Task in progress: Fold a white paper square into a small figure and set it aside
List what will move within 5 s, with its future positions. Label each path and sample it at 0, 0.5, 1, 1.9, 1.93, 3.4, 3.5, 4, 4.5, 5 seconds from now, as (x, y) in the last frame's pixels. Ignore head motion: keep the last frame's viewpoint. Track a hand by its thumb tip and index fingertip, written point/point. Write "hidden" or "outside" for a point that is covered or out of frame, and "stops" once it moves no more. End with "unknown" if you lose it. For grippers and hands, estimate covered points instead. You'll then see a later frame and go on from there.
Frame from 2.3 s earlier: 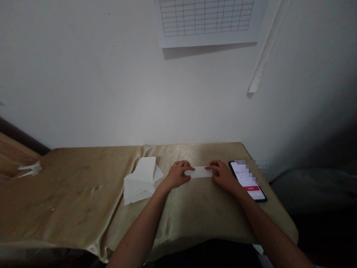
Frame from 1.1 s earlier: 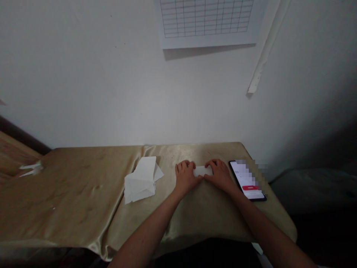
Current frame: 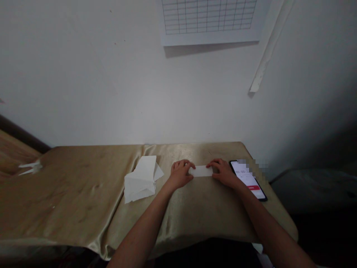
left hand: (190, 176)/(194, 168) (198, 176)/(195, 168) (202, 177)/(195, 168) (190, 178)/(194, 168) (190, 178)/(194, 168) (193, 176)/(194, 167) (194, 175)/(194, 167) (197, 177)/(194, 166) (198, 178)/(195, 167) (199, 180)/(196, 167)
right hand: (215, 175)/(207, 167) (207, 175)/(207, 167) (205, 175)/(207, 167) (215, 175)/(207, 166) (215, 175)/(207, 167) (210, 173)/(206, 172) (208, 172)/(205, 171) (207, 173)/(205, 171) (209, 171)/(208, 172) (207, 170)/(208, 170)

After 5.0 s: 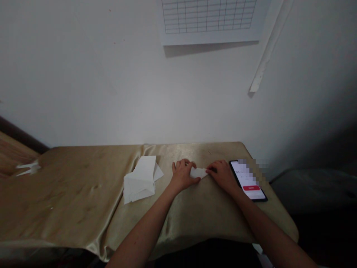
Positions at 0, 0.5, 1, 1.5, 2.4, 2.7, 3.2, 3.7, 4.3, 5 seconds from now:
left hand: (199, 180)/(196, 168) (201, 178)/(195, 167) (201, 179)/(195, 167) (201, 179)/(195, 167) (199, 176)/(195, 168) (201, 179)/(195, 167) (201, 179)/(202, 171) stops

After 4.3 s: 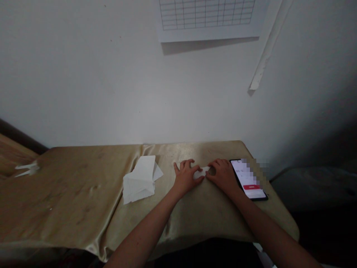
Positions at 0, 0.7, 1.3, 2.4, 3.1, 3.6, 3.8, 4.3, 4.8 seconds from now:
right hand: (208, 172)/(209, 167) (213, 165)/(211, 166) (209, 170)/(209, 165) (209, 170)/(209, 166) (210, 166)/(209, 162) (212, 163)/(209, 163) (211, 163)/(209, 163) (208, 168)/(208, 164) (205, 176)/(206, 165)

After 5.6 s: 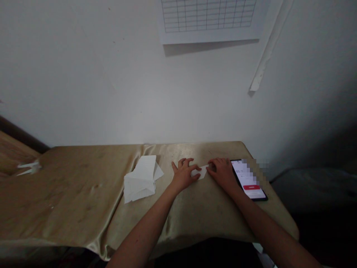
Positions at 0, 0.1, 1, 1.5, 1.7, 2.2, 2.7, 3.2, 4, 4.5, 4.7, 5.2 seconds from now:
left hand: (199, 177)/(200, 170) (198, 176)/(200, 170) (200, 180)/(201, 170) (200, 173)/(200, 171) (198, 167)/(197, 167) (195, 172)/(195, 164) (196, 172)/(200, 166) (196, 174)/(198, 167) (196, 176)/(199, 168) stops
right hand: (209, 167)/(209, 164) (209, 165)/(209, 163) (210, 168)/(205, 167) (207, 170)/(203, 169) (207, 167)/(204, 168) (208, 167)/(205, 165) (206, 172)/(203, 166) (206, 170)/(203, 166) (204, 172)/(201, 167) stops

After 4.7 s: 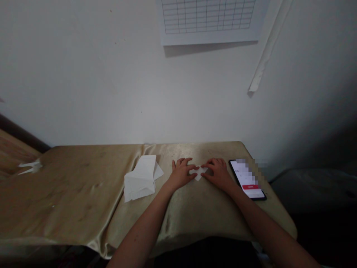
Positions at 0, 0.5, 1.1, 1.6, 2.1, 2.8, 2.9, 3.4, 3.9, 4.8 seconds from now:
left hand: (196, 176)/(198, 169) (195, 177)/(197, 170) (194, 175)/(198, 169) (193, 176)/(195, 170) (192, 174)/(194, 170) (190, 170)/(196, 167) (191, 171)/(195, 167) (194, 176)/(196, 168) (195, 172)/(196, 169) (196, 176)/(196, 170)
right hand: (203, 174)/(202, 167) (202, 173)/(202, 168) (203, 173)/(201, 169) (199, 182)/(198, 169) (202, 178)/(198, 169) (200, 180)/(198, 173) (200, 181)/(198, 173) (200, 177)/(199, 175) (203, 173)/(201, 173) (204, 170)/(205, 172)

